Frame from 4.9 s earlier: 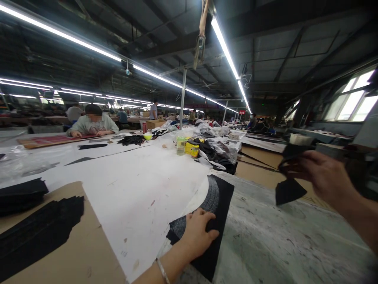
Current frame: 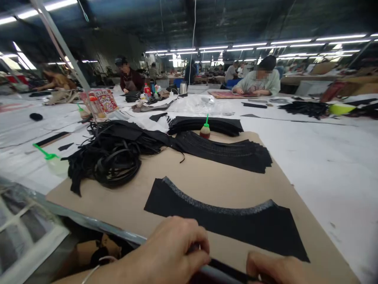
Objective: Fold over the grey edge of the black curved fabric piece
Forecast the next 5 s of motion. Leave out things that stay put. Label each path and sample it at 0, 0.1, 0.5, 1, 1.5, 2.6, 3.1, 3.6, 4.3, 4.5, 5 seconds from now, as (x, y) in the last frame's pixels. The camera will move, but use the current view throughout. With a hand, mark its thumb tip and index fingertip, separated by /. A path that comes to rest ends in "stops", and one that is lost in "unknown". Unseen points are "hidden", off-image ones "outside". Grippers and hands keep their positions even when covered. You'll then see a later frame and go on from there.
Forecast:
thin black strip: (227, 271) (225, 243) (215, 216) (217, 214) (218, 214) (217, 212) (224, 215) (216, 212) stops
left hand: (202, 256)/(211, 265) (203, 232)/(208, 238) (197, 207)/(201, 212) (201, 205)/(205, 209) (203, 205)/(206, 208) (204, 206)/(205, 208) (215, 220)/(223, 220) (216, 224)/(232, 215) (222, 225)/(233, 217) stops

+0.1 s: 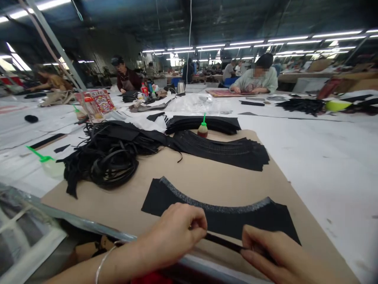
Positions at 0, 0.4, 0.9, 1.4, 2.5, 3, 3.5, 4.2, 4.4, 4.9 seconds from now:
thin black strip: (223, 242) (214, 215) (215, 213) (217, 213) (215, 212) (223, 214) (215, 211) stops
left hand: (200, 232)/(206, 238) (195, 206)/(199, 211) (199, 205)/(203, 208) (202, 204)/(205, 208) (203, 206)/(204, 207) (214, 219)/(222, 220) (215, 224)/(230, 214) (221, 224)/(232, 216) stops
right hand: (242, 252)/(252, 266) (231, 217)/(236, 226) (230, 209)/(234, 220) (231, 210)/(235, 220) (230, 211)/(234, 216) (229, 211)/(234, 212) (259, 211)/(264, 215) (254, 210)/(260, 211) (256, 210)/(264, 207) (274, 208)/(269, 207)

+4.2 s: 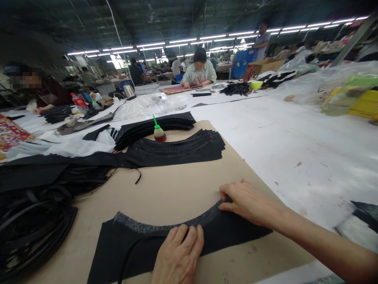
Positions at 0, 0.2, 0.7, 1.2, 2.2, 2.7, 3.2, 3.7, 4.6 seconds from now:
thin black strip: (186, 230) (186, 230) (186, 229) (186, 229) (180, 235) (179, 233) (181, 231) (178, 232) (172, 232)
left hand: (194, 243)/(203, 226) (196, 241)/(207, 223) (198, 240)/(206, 224) (199, 240)/(206, 224) (161, 251)/(174, 238) (143, 236)/(147, 230) (138, 234)/(145, 233) (140, 232)/(140, 226) (127, 223)/(126, 217)
right hand: (222, 205)/(227, 204) (224, 204)/(230, 197) (236, 194)/(233, 195) (233, 192)/(236, 195) (196, 237)/(178, 237) (199, 237)/(176, 236) (200, 236)/(178, 235) (181, 245)/(157, 238) unknown

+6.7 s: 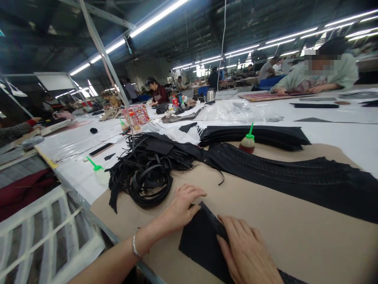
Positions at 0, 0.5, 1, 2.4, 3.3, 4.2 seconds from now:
black curved fabric piece with grey edge: (251, 268) (248, 270) (246, 270) stops
left hand: (199, 207)/(209, 199) (203, 213)/(205, 211) (202, 212)/(206, 212) (190, 221)/(206, 220) (192, 227)/(205, 218) (193, 230)/(204, 220)
right hand: (225, 236)/(216, 221) (216, 223)/(212, 222) (217, 224)/(206, 221) (219, 233)/(204, 217) (213, 231)/(200, 216) (209, 226)/(198, 208)

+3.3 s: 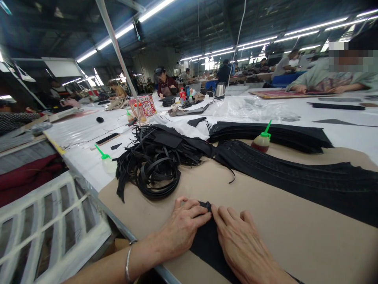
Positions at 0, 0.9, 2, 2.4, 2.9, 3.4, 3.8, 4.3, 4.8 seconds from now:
black curved fabric piece with grey edge: (251, 268) (252, 269) outside outside outside outside outside outside outside
left hand: (202, 223)/(217, 215) (203, 227)/(215, 217) (221, 224)/(236, 231) (223, 228)/(240, 240) (222, 232)/(239, 243) (228, 243)/(248, 248) (226, 249)/(249, 249) (237, 265)/(269, 264) outside
right hand: (223, 229)/(209, 213) (220, 223)/(208, 204) (249, 247)/(241, 240) (251, 250)/(242, 244) (253, 250)/(244, 255) (264, 260)/(253, 264) (281, 276)/(271, 281) outside outside

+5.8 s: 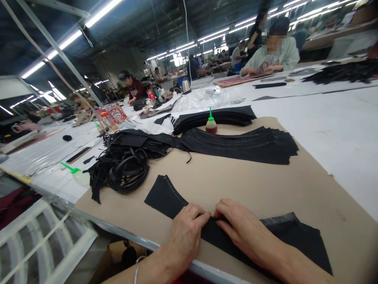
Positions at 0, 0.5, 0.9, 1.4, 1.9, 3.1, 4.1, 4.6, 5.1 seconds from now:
black curved fabric piece with grey edge: (227, 239) (225, 238) (227, 240) (232, 243) (234, 246) (231, 256) (233, 254) (231, 251) (231, 250)
left hand: (204, 221)/(214, 218) (207, 220)/(218, 218) (211, 220)/(224, 226) (213, 233)/(229, 221) (211, 236)/(231, 226) (217, 245)/(238, 235) (247, 260)/(264, 243) (253, 264)/(268, 248) (264, 267)/(281, 255)
right hand: (222, 222)/(219, 225) (224, 225)/(223, 221) (234, 226)/(228, 228) (240, 229)/(239, 238) (246, 231)/(249, 243) (258, 249)/(260, 259) (280, 256)/(280, 264) (292, 265)/(283, 265) (296, 263)/(288, 266)

